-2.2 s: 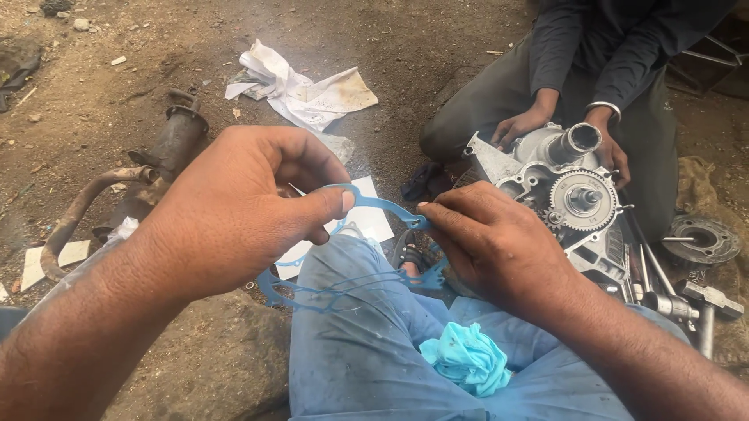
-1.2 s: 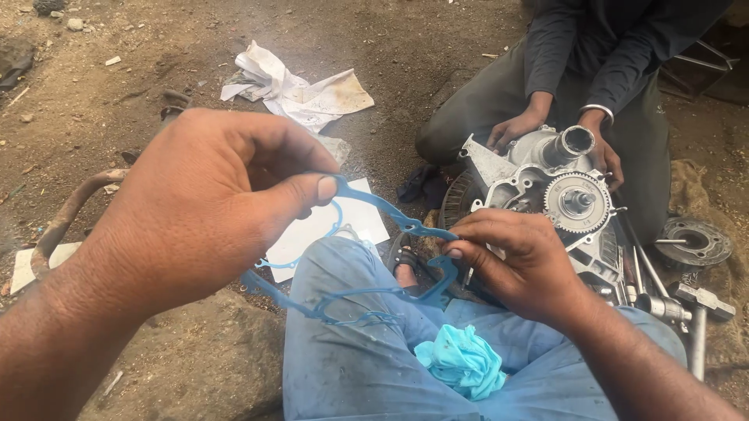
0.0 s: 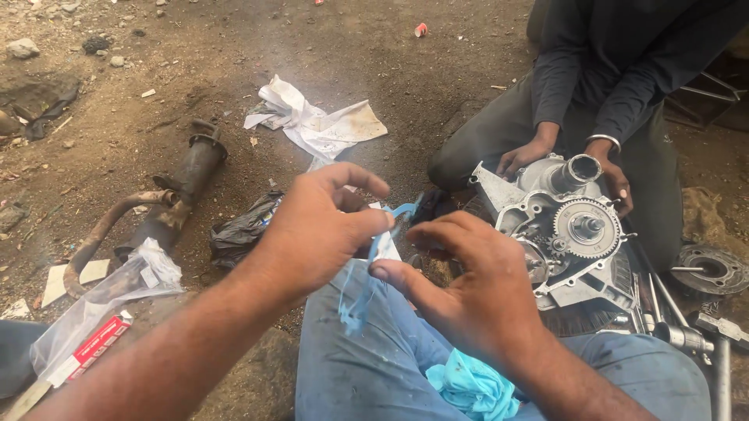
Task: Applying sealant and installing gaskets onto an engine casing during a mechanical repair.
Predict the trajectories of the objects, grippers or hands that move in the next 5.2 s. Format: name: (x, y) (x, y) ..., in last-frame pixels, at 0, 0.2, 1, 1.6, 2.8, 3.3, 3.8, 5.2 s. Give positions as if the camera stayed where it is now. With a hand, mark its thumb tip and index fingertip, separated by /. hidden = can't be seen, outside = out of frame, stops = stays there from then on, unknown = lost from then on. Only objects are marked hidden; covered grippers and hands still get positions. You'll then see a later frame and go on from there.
large blue crankcase gasket: (374, 263) (365, 291) (444, 259) (405, 259) (444, 289) (426, 261) (418, 257) (387, 249)
left hand: (385, 220)/(384, 208) (415, 221)/(417, 222) (436, 247)/(429, 245) (394, 219)/(391, 213) (436, 260)/(429, 246) (400, 227)/(392, 221) (372, 215)/(361, 215) (314, 207)/(315, 206)
right hand: (388, 269)/(412, 243) (396, 268)/(420, 235) (456, 264)/(458, 253) (518, 242)/(516, 242) (456, 271)/(460, 255) (486, 273)/(489, 263) (511, 276)/(517, 267) (508, 278)/(515, 274)

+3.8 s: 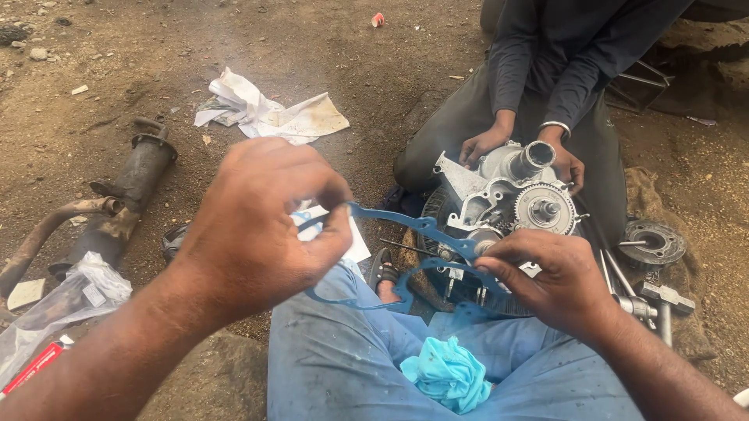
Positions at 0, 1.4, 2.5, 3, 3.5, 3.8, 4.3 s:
large blue crankcase gasket: (392, 255) (360, 248) (331, 289) (333, 295) (394, 305) (399, 308) (397, 313)
left hand: (342, 215)/(330, 216) (280, 209)/(282, 208) (238, 243)/(240, 245) (209, 303)/(186, 261) (365, 315)/(374, 310) (378, 313)/(382, 312) (381, 314)/(379, 316)
right hand: (483, 267)/(489, 258) (481, 269)/(487, 265) (429, 303)/(426, 289) (396, 315)/(397, 303) (418, 315)/(414, 300) (417, 318)/(433, 306) (446, 315)/(452, 306)

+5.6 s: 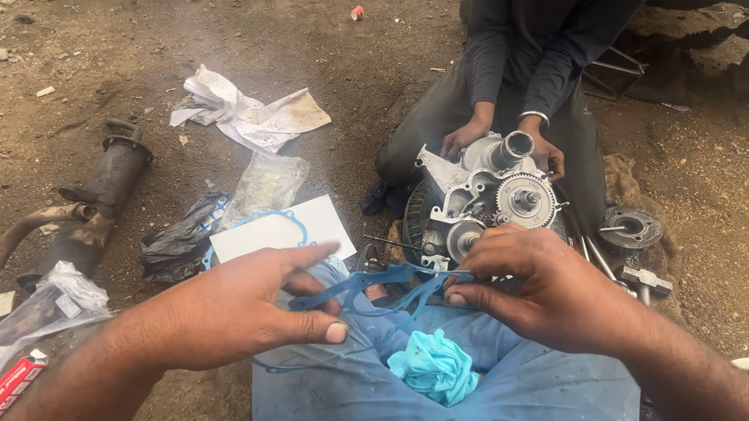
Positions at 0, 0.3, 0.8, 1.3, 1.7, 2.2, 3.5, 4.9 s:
large blue crankcase gasket: (369, 298) (416, 301) (420, 312) (421, 313) (441, 262) (444, 268) (403, 290) (424, 276)
left hand: (335, 331)/(348, 280) (402, 300)/(395, 230) (414, 294)/(413, 282) (408, 276)/(401, 276) (402, 258)/(398, 256) (409, 252)/(403, 249) (416, 268)/(415, 267) (401, 314)/(437, 269)
right hand: (453, 302)/(451, 293) (444, 299)/(448, 281) (446, 298)/(454, 285) (491, 250)/(477, 251) (447, 287)/(427, 254) (504, 251)/(474, 233) (481, 235)/(486, 229) (522, 229)/(513, 195)

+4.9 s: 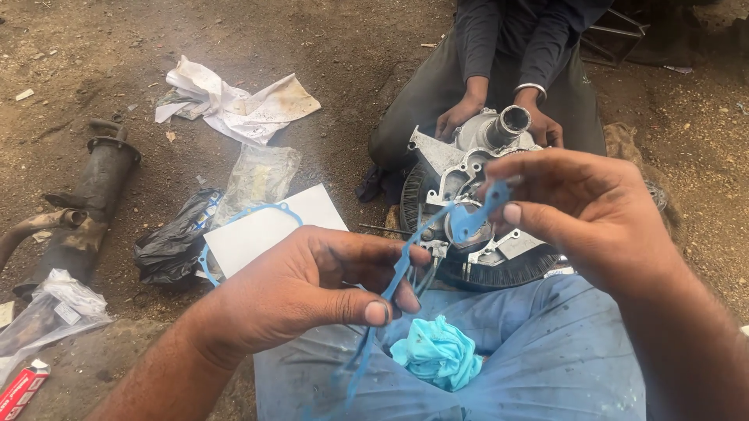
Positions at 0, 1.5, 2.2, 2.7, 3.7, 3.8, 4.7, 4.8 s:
large blue crankcase gasket: (410, 269) (424, 231) (413, 253) (433, 250) (432, 231) (431, 235) (409, 255) (411, 257)
left hand: (384, 312)/(424, 261) (390, 245)/(392, 238) (393, 240)/(395, 234) (390, 240)/(397, 230) (375, 235)/(380, 230) (373, 238)/(376, 230) (352, 242)/(356, 243) (352, 242)/(352, 245)
right hand: (510, 212)/(499, 177) (385, 296)/(399, 288) (400, 313)/(433, 295) (441, 303)/(449, 293) (496, 249)/(475, 212) (482, 251)/(465, 224) (488, 224)/(477, 226) (490, 221)/(473, 229)

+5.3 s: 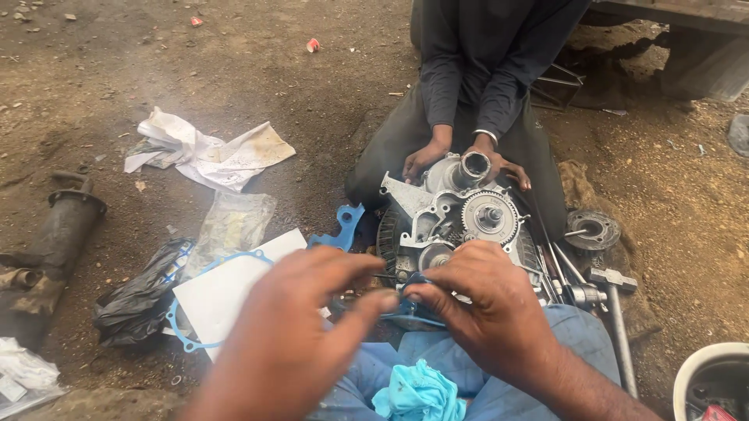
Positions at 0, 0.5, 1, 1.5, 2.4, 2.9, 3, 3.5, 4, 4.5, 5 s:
large blue crankcase gasket: (398, 302) (404, 309) (402, 314) (394, 318) (391, 301) (403, 324) (402, 320) (398, 322) (399, 324) (456, 304) (478, 286)
left hand: (375, 299)/(365, 276) (403, 294)/(398, 282) (390, 284)/(386, 280) (371, 263)/(371, 266) (357, 246)/(364, 252) (376, 274)/(374, 276) (371, 269)/(374, 272) (391, 296)/(389, 292) (386, 281)/(386, 281) (433, 274)/(445, 265) (389, 219)/(398, 218)
right hand: (416, 292)/(428, 282) (415, 313)/(417, 299) (445, 318)/(429, 312) (470, 325)/(456, 290) (437, 320)/(436, 286) (411, 312)/(393, 319) (428, 322)/(408, 314) (414, 317)/(416, 302) (473, 322)/(463, 283) (505, 312)/(466, 325) (556, 358)/(518, 345)

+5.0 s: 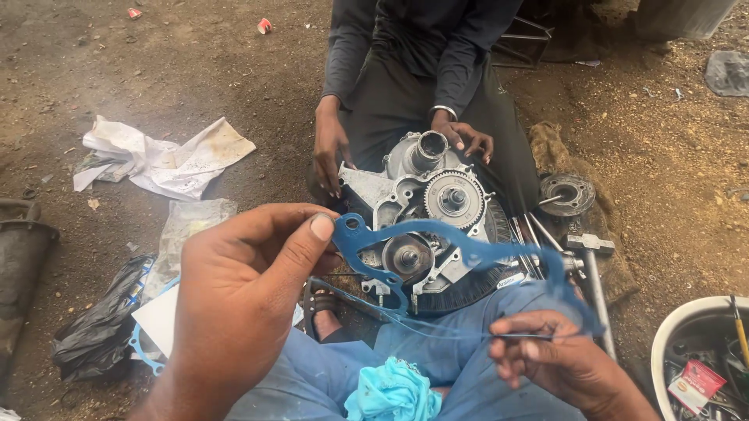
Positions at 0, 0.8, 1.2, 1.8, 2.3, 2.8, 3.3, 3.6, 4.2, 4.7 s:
large blue crankcase gasket: (445, 281) (452, 200) (438, 209) (435, 209) (428, 218) (432, 219) (429, 224) (432, 228) (439, 225) (439, 227)
left hand: (322, 230)/(337, 225) (367, 199)/(368, 202) (366, 200)/(362, 210) (364, 200)/(358, 211) (359, 218)/(348, 226) (371, 271)/(375, 247) (378, 270)/(373, 279) (380, 282)/(377, 291) (387, 282)/(384, 284) (391, 284)/(387, 271)
right hand: (538, 340)/(500, 329) (541, 205)/(525, 194) (509, 199)/(504, 183) (495, 198)/(496, 183) (489, 205)/(491, 188) (496, 195)/(494, 183) (496, 218)/(503, 205) (488, 232)/(494, 219) (510, 224)/(503, 214) (505, 223)/(505, 218)

